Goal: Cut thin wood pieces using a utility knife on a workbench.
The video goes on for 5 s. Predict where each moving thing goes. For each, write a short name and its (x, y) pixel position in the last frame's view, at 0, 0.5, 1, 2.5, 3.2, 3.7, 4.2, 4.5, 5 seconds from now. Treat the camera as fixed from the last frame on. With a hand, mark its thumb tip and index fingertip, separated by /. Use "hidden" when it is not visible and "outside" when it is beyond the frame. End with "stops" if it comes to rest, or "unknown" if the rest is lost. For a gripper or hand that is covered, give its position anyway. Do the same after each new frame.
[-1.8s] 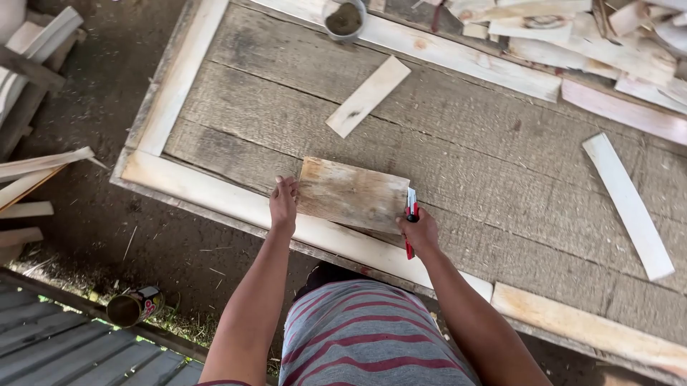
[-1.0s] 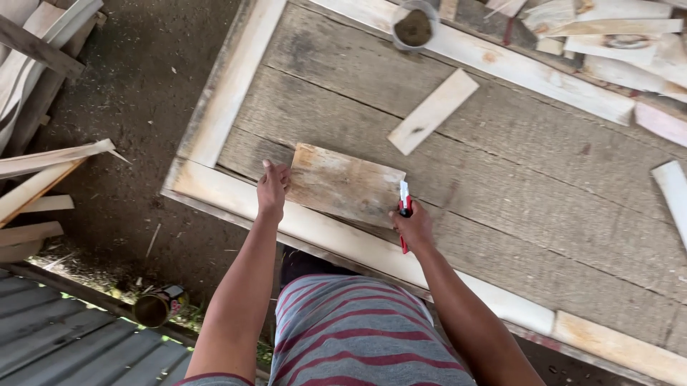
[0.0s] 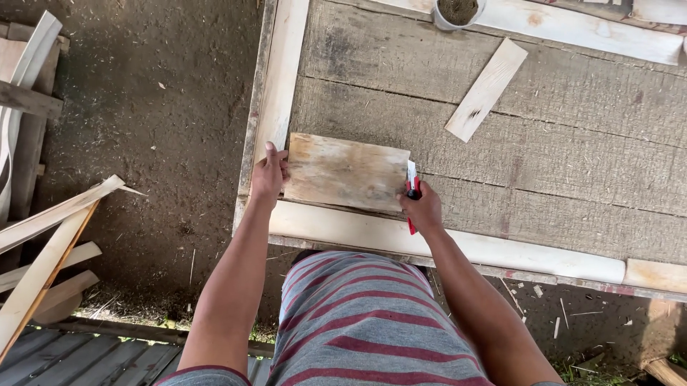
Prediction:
red utility knife: (413, 193) (429, 182) (424, 190) (410, 188) (411, 188) (432, 165) (413, 187) (413, 180) (393, 168)
large rectangular tan wood sheet: (347, 173) (351, 174) (350, 179) (338, 178) (337, 179) (355, 164) (358, 166) (364, 165) (352, 151)
left hand: (269, 145)/(287, 157) (248, 134)/(286, 142) (268, 143)/(293, 153) (272, 138)/(284, 150) (268, 139)/(282, 152) (280, 137)/(289, 156) (324, 159)/(307, 152) (330, 173)/(318, 171) (335, 180)/(322, 183)
right hand: (397, 198)/(405, 191) (413, 179)/(423, 172) (409, 191)/(416, 184) (396, 189)/(404, 182) (396, 189)/(401, 184) (416, 164)/(422, 156) (398, 180)/(405, 180) (398, 178)/(405, 177) (379, 171)/(386, 163)

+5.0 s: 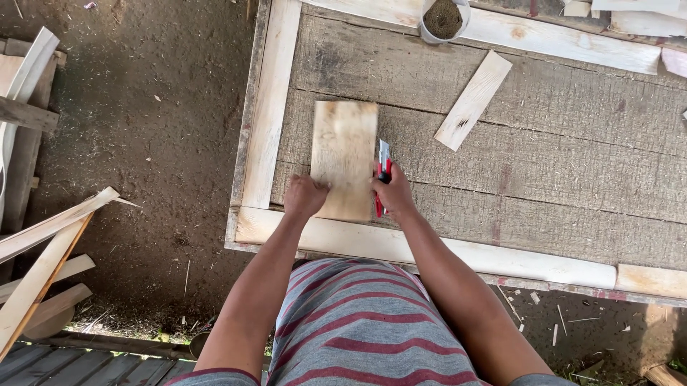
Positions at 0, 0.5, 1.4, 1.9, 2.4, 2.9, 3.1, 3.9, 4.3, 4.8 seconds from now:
red utility knife: (383, 176) (385, 205) (417, 187) (412, 191) (406, 188) (402, 188) (403, 188) (399, 204) stops
large rectangular tan wood sheet: (343, 160) (335, 152) (346, 191) (341, 185) (334, 188) stops
left hand: (327, 188)/(314, 191) (325, 164)/(307, 154) (368, 209)/(358, 169) (352, 217)/(347, 171) (354, 213)/(339, 171) stops
right hand: (370, 179)/(376, 170) (369, 198)/(375, 197) (406, 192)/(410, 183) (402, 194)/(409, 188) (397, 194)/(402, 185) (394, 193)/(398, 185) (393, 193)/(399, 185) (388, 207)/(397, 204) (390, 208)/(398, 204) (384, 219)/(394, 208)

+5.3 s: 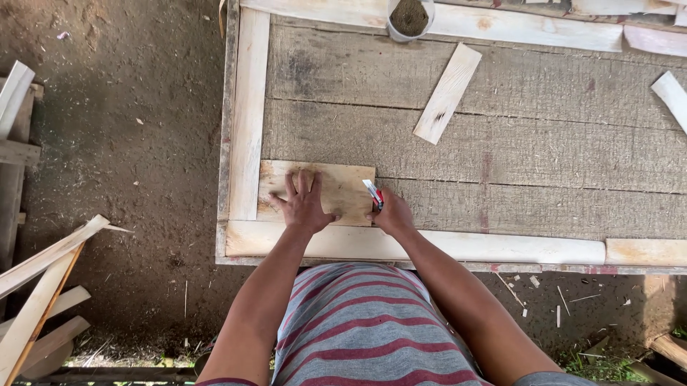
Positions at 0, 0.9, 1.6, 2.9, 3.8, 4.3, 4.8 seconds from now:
red utility knife: (378, 198) (455, 189) (554, 150) (577, 228) outside outside outside
large rectangular tan wood sheet: (317, 193) (297, 196) stops
left hand: (338, 219)/(319, 175) (408, 186)/(392, 154) (491, 153)/(477, 122) (503, 214)/(498, 187) (636, 233)/(612, 210) outside/(660, 188) outside
right hand: (366, 219)/(380, 205) (439, 178)/(454, 186) (544, 141)/(552, 147) (569, 216)/(570, 217) (682, 242)/(683, 244) outside outside

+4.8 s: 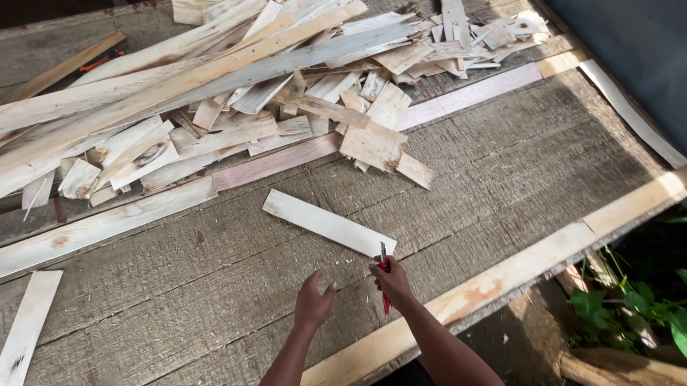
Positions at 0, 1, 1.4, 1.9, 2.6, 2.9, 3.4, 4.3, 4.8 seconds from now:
red utility knife: (384, 273) (401, 183) (392, 188) (348, 269) (323, 305) (321, 295) (330, 293) (338, 247) (332, 260)
small stained wood sheet: (374, 144) (369, 149) (369, 151) (294, 261) (264, 291) (266, 286) (274, 305) (259, 288) (256, 286)
long white wood strip: (330, 224) (330, 224) (330, 224) (330, 224) (330, 224) (330, 224) (330, 224) (330, 224) (305, 241)
left hand: (334, 282)/(321, 269) (363, 242)/(351, 239) (350, 255)/(340, 250) (281, 284)/(281, 286) (239, 334)/(243, 337) (233, 327)/(231, 323) (216, 319)/(214, 310) (254, 298)/(253, 289) (274, 316)/(257, 289)
right hand: (371, 266)/(373, 263) (393, 172)/(397, 174) (384, 174)/(387, 176) (332, 272)/(334, 263) (304, 296)/(308, 286) (306, 290)/(307, 280) (313, 282)/(316, 275) (334, 252)/(345, 222) (319, 269)/(330, 250)

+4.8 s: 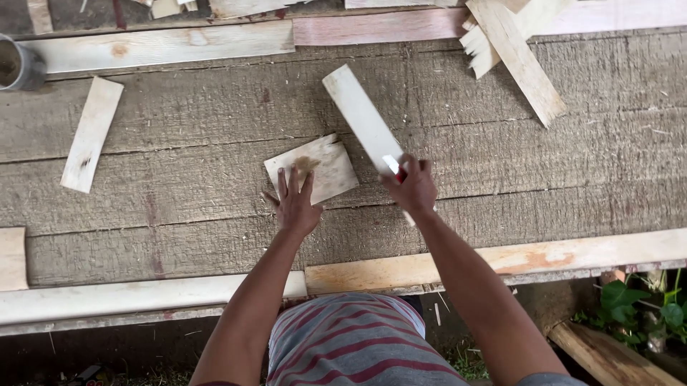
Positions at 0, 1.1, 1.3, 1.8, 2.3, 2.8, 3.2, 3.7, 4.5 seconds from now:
red utility knife: (399, 174) (350, 214) (350, 214) (349, 218) (349, 218) (351, 217) (343, 220) stops
long white wood strip: (375, 142) (311, 168) stops
left hand: (322, 208)/(311, 175) (322, 193)/(299, 161) stops
right hand: (382, 178)/(401, 162) (341, 215)/(351, 204) (339, 216)/(350, 203) (333, 225)/(349, 201) (334, 226)/(350, 202) (336, 224)/(350, 204) (319, 239)/(346, 196) stops

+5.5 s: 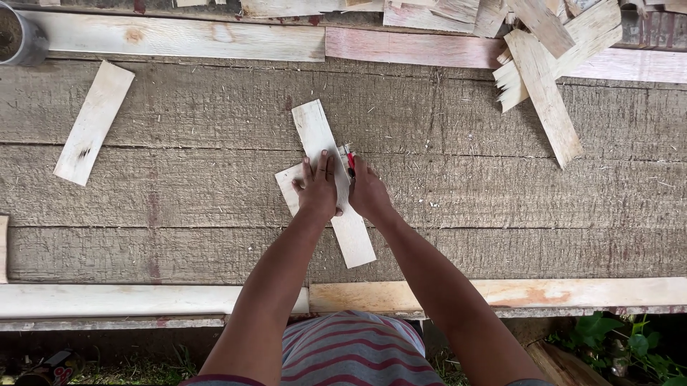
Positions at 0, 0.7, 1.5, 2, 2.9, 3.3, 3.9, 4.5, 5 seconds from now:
red utility knife: (351, 163) (347, 161) (354, 185) (361, 208) (344, 160) (343, 159) (354, 191) (366, 223) (346, 161)
right hand: (354, 181)/(354, 160) (350, 183)/(354, 172) (357, 205)/(361, 199) (367, 231)/(368, 217) (348, 179)/(352, 173) (348, 179)/(352, 169) (357, 211)/(360, 203) (369, 247)/(372, 233) (349, 177)/(353, 172)

